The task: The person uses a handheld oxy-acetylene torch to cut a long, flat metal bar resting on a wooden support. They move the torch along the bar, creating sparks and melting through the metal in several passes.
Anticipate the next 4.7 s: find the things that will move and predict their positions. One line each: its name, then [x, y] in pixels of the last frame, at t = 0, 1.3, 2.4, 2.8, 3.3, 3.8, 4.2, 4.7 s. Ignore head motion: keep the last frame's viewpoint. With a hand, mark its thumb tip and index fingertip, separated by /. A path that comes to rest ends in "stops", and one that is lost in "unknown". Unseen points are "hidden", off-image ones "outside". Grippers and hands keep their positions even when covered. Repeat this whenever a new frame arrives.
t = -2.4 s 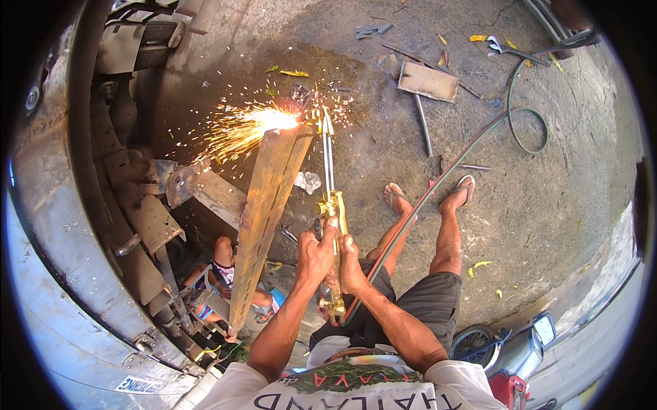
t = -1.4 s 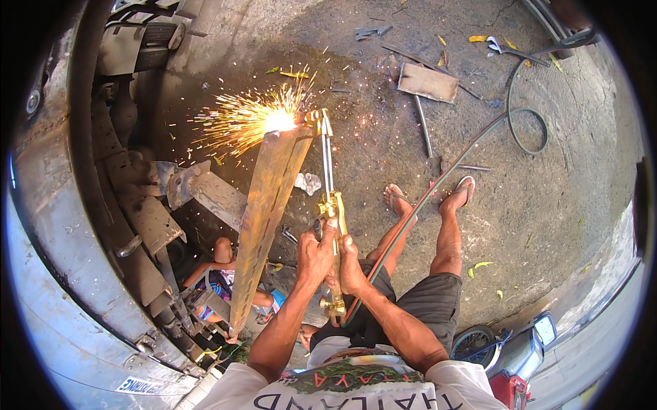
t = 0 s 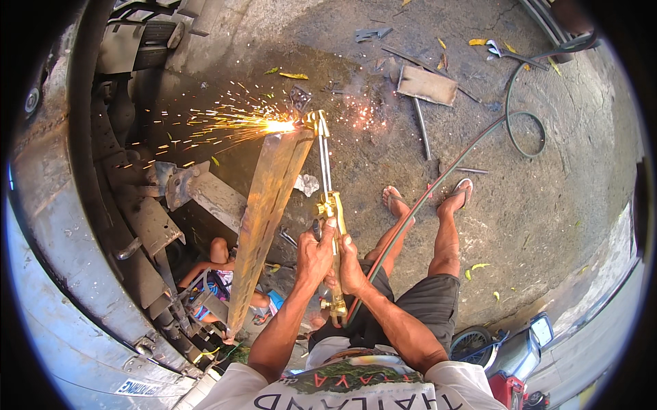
left hand: [330, 219]/[333, 235] [334, 221]/[337, 237] [334, 230]/[337, 245] [334, 227]/[334, 250] [333, 226]/[334, 251] [333, 226]/[337, 240] stops
right hand: [349, 233]/[322, 252] [351, 235]/[323, 252] [352, 247]/[328, 267] stops

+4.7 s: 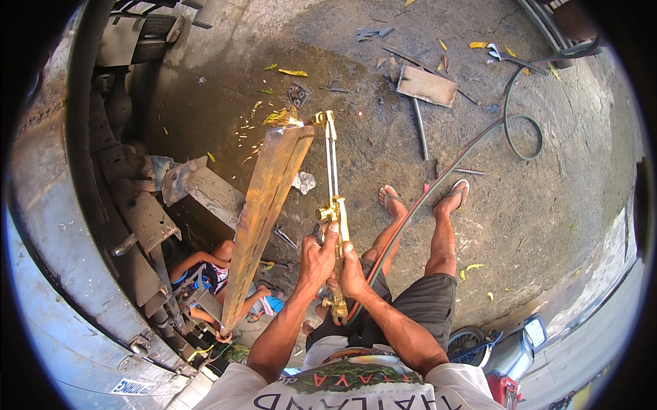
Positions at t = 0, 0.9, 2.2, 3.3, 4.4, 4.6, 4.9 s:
brass oxy-acetylene cutting torch: [336, 211] [334, 210] [331, 208] [332, 207] [345, 199] [350, 201] [350, 201]
left hand: [335, 224]/[335, 242] [333, 223]/[337, 236] [329, 223]/[326, 246] [330, 220]/[329, 244] [346, 213]/[350, 231] [353, 214]/[355, 234] [352, 215]/[354, 234]
right hand: [351, 241]/[325, 260] [349, 241]/[325, 258] [345, 239]/[323, 258] [346, 237]/[323, 254] [366, 227]/[342, 249] [371, 227]/[348, 252] [372, 227]/[350, 255]

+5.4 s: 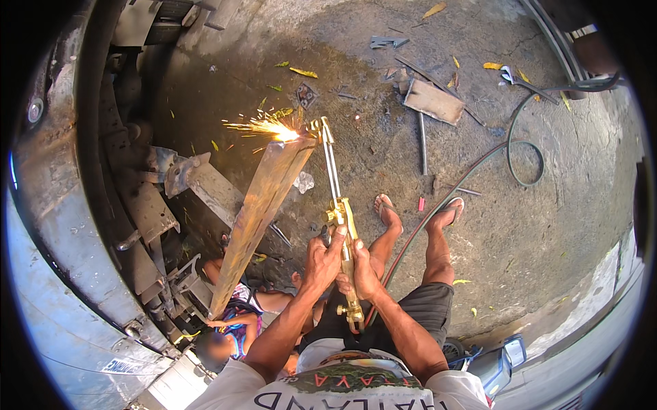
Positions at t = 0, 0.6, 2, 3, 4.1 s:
brass oxy-acetylene cutting torch: [341, 213] [338, 211] [340, 210] [354, 208] [338, 216]
left hand: [342, 228]/[342, 244] [341, 226]/[340, 236] [342, 224]/[346, 240] [354, 227]/[359, 235] [333, 226]/[336, 231]
right hand: [358, 240]/[335, 262] [357, 237]/[336, 263] [360, 234]/[339, 258] [373, 238]/[347, 260] [347, 243]/[322, 255]

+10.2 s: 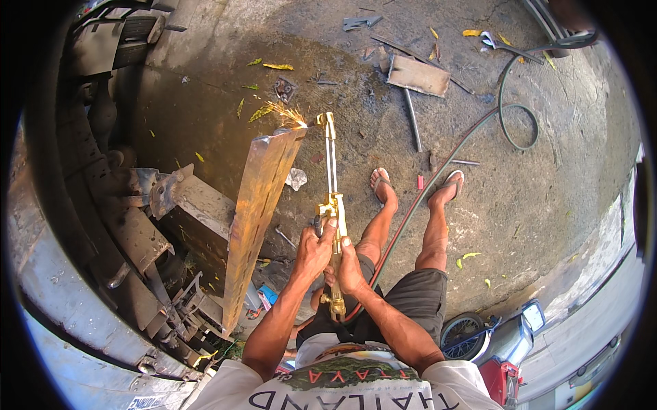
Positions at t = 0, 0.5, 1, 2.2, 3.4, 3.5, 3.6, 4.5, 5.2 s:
right hand: [346, 236]/[324, 254] [347, 236]/[322, 252] [347, 236]/[323, 252] [346, 235]/[321, 252] [344, 238]/[320, 256] [343, 238]/[321, 256] [342, 237]/[322, 256] [339, 232]/[320, 254] [363, 229]/[333, 252]

